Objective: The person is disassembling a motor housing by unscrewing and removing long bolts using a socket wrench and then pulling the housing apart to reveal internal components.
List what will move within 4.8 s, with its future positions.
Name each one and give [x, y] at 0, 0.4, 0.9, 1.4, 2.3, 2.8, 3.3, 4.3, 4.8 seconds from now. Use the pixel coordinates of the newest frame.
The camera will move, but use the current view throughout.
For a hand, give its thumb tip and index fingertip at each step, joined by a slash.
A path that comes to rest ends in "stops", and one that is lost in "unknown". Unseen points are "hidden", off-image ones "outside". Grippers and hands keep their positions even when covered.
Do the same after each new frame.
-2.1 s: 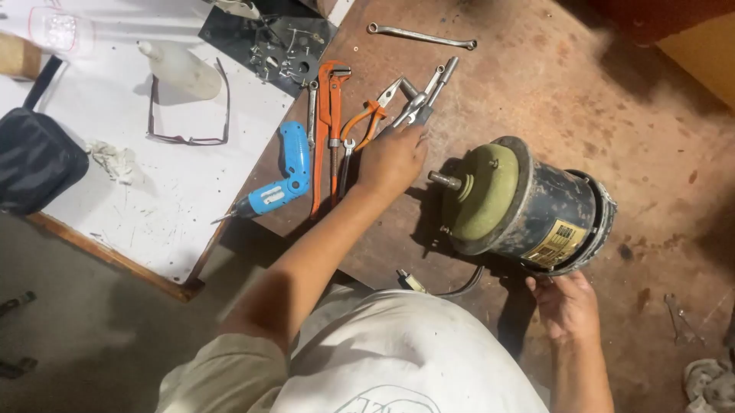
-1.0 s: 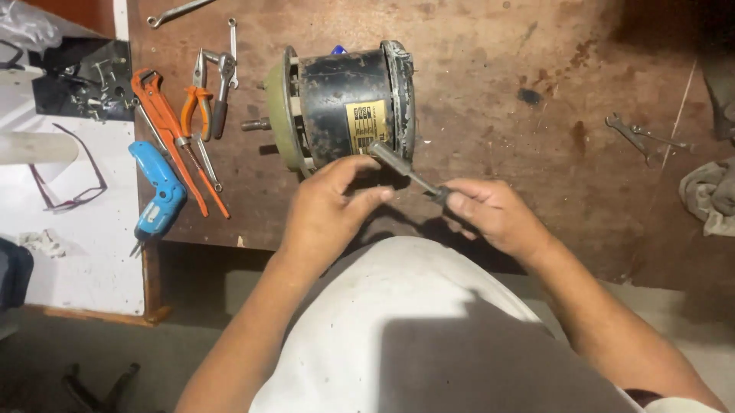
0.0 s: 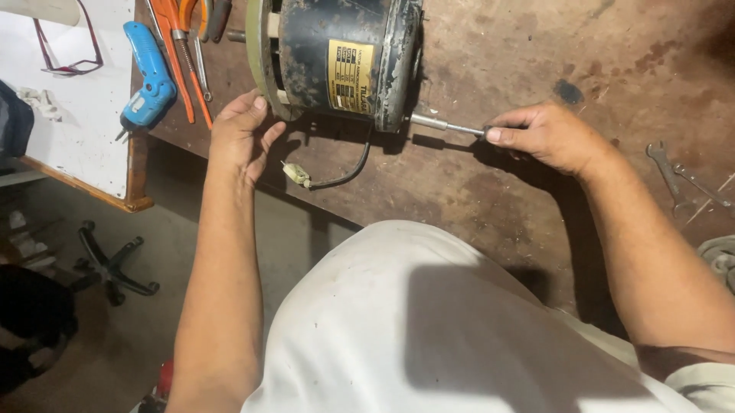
black electric motor with green end cap: [333, 55] [332, 64] [334, 65] [340, 63] [348, 53] [368, 43] [395, 51] [337, 50] [337, 50]
socket driver with black handle: [465, 130] [458, 127] [458, 129] [502, 147] stops
long thin through bolt: hidden hidden hidden hidden hidden hidden hidden [210, 89] [226, 87]
left hand: [263, 99]/[263, 93] [264, 94]/[263, 94] [261, 93]/[266, 99] [269, 88]/[268, 92] [271, 84]/[270, 92] [280, 89]/[283, 92] [274, 81]/[288, 104] [67, 17]/[120, 32] [72, 10]/[125, 25]
right hand: [488, 134]/[486, 128] [478, 145]/[475, 129] [477, 150]/[483, 126] [412, 108]/[413, 120] [413, 124]/[420, 109] [426, 108]/[430, 115] [436, 122]/[448, 113] [326, 149]/[337, 134] [333, 150]/[344, 136]

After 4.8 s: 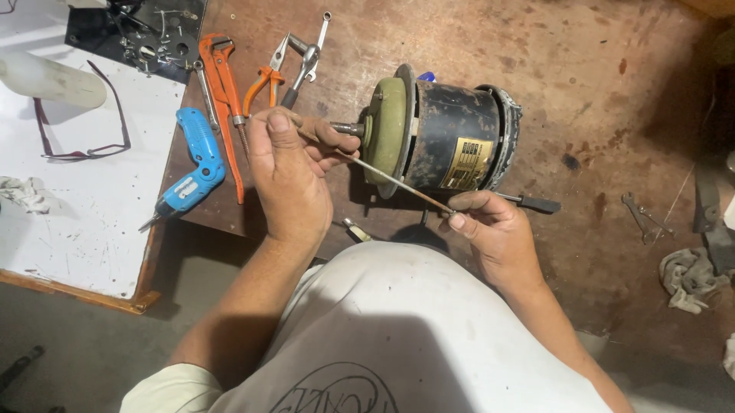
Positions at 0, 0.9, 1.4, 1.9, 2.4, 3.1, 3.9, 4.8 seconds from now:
long offset ring wrench: hidden outside outside outside outside [296, 9] [344, 122] [350, 147]
long thin through bolt: [381, 174] [423, 189] [417, 193] [434, 158] [456, 33] outside stops
left hand: [274, 116]/[299, 125] [334, 175]/[352, 172] [333, 178]/[348, 171] [346, 140]/[366, 134] [381, 23]/[395, 17] [293, 19]/[296, 15] [341, 146]/[347, 119] [359, 123]/[367, 84]
right hand: [451, 220]/[453, 206] [527, 191]/[488, 206] [485, 212]/[478, 213] [523, 157]/[507, 180] [526, 41]/[522, 35] [500, 93]/[503, 62] [475, 93]/[475, 80] [475, 91]/[471, 87]

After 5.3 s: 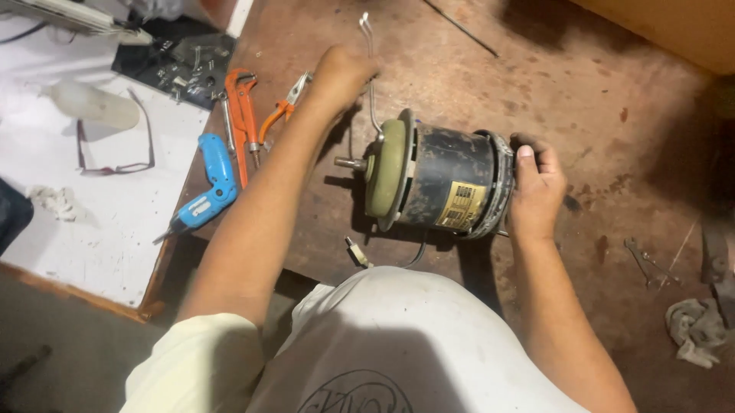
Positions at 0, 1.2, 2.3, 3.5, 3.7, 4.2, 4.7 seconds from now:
long offset ring wrench: [372, 76] [322, 199] [374, 124] [336, 130] [340, 129] [309, 204] [347, 207]
left hand: [379, 66]/[370, 78] [328, 187]/[341, 177] [373, 54]/[355, 80] [351, 140]/[347, 142] [357, 139]/[351, 143] [322, 192]/[321, 172] [356, 189]/[360, 167]
right hand: [525, 150]/[518, 140] [501, 175]/[503, 177] [499, 165]/[500, 165] [490, 167]/[492, 166] [488, 167]/[490, 166] [496, 170]/[496, 166] [498, 168]/[501, 166]

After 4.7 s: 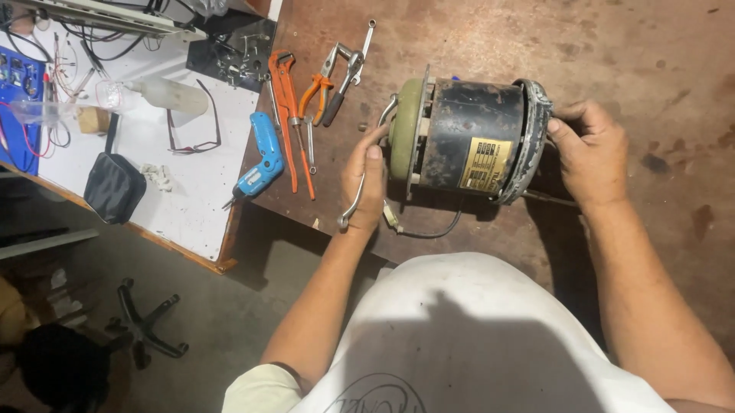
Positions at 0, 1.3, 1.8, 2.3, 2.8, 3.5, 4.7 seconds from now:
long offset ring wrench: [365, 166] [368, 86] [366, 89] [378, 84] [379, 89] [379, 85] [372, 80]
left hand: [376, 149]/[385, 129] [387, 105]/[386, 97] [387, 100]/[386, 99] [397, 94]/[394, 98] [392, 96]/[390, 105] [403, 87]/[402, 91] [383, 92]/[380, 98]
right hand: [551, 123]/[554, 121] [544, 120]/[552, 114] [543, 118]/[544, 115] [546, 117]/[546, 113] [544, 122]/[553, 113] [544, 124]/[558, 106] [536, 135]/[536, 119]

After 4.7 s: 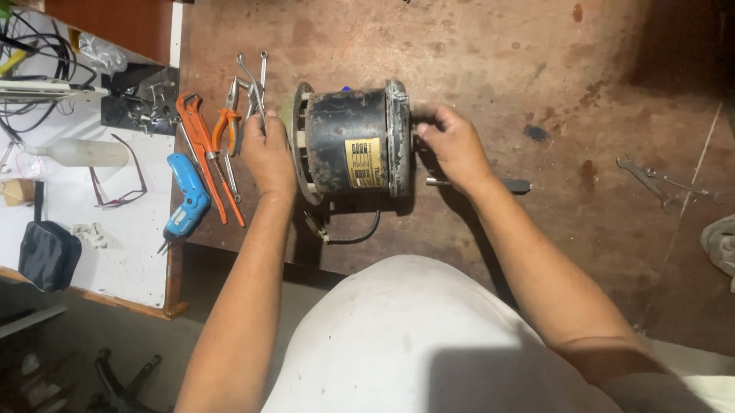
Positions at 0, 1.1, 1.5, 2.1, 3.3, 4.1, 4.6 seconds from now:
black electric motor with green end cap: [347, 142] [347, 142] [347, 142] [348, 144] [355, 158] [357, 157] [345, 152]
long offset ring wrench: [262, 106] [260, 106] [263, 105] [251, 109] [298, 142] [146, 144] [214, 127]
long thin through bolt: hidden hidden hidden hidden hidden [198, 153] [286, 122]
left hand: [274, 115]/[277, 121] [269, 118]/[275, 125] [273, 115]/[281, 119] [268, 119]/[277, 130] [302, 150]/[301, 168] [158, 147]/[157, 162] [221, 131]/[220, 148]
right hand: [414, 128]/[413, 114] [484, 232]/[494, 231] [460, 86]/[465, 88] [394, 41]/[370, 69] [280, 150]/[305, 119] [301, 154]/[336, 98] [320, 138]/[345, 109]

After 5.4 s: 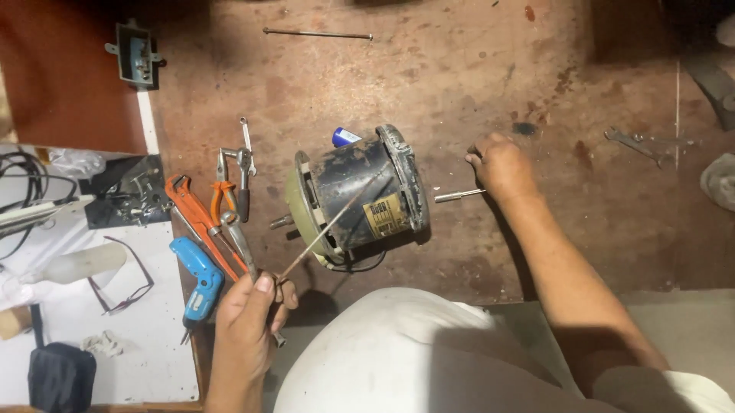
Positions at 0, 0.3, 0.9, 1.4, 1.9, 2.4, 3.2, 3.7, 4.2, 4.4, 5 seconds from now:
long offset ring wrench: [255, 273] [316, 296] [366, 307] [367, 321] [378, 345] [369, 346] [364, 325] [369, 289] [342, 283] [329, 306] [269, 217]
long thin through bolt: [333, 223] [406, 249] [474, 281] [468, 283] [469, 299] [477, 316] [468, 293] [455, 246] [333, 27] [344, 16] [380, 22]
left hand: [267, 276]/[282, 299] [329, 298]/[345, 322] [378, 308]/[385, 336] [390, 326]/[385, 341] [390, 338]/[389, 337] [387, 338]/[385, 341] [386, 322]/[381, 317] [389, 282]/[384, 286] [357, 282]/[337, 268] [340, 311]/[327, 300] [306, 215]/[282, 202]
right hand: [468, 159]/[473, 154] [482, 155]/[480, 156] [507, 202]/[499, 198] [499, 203]/[493, 198] [498, 209]/[493, 206] [515, 213]/[502, 241] [506, 220]/[508, 248] [501, 200]/[499, 218] [391, 22]/[386, 33] outside/[385, 5] [463, 144]/[453, 136]

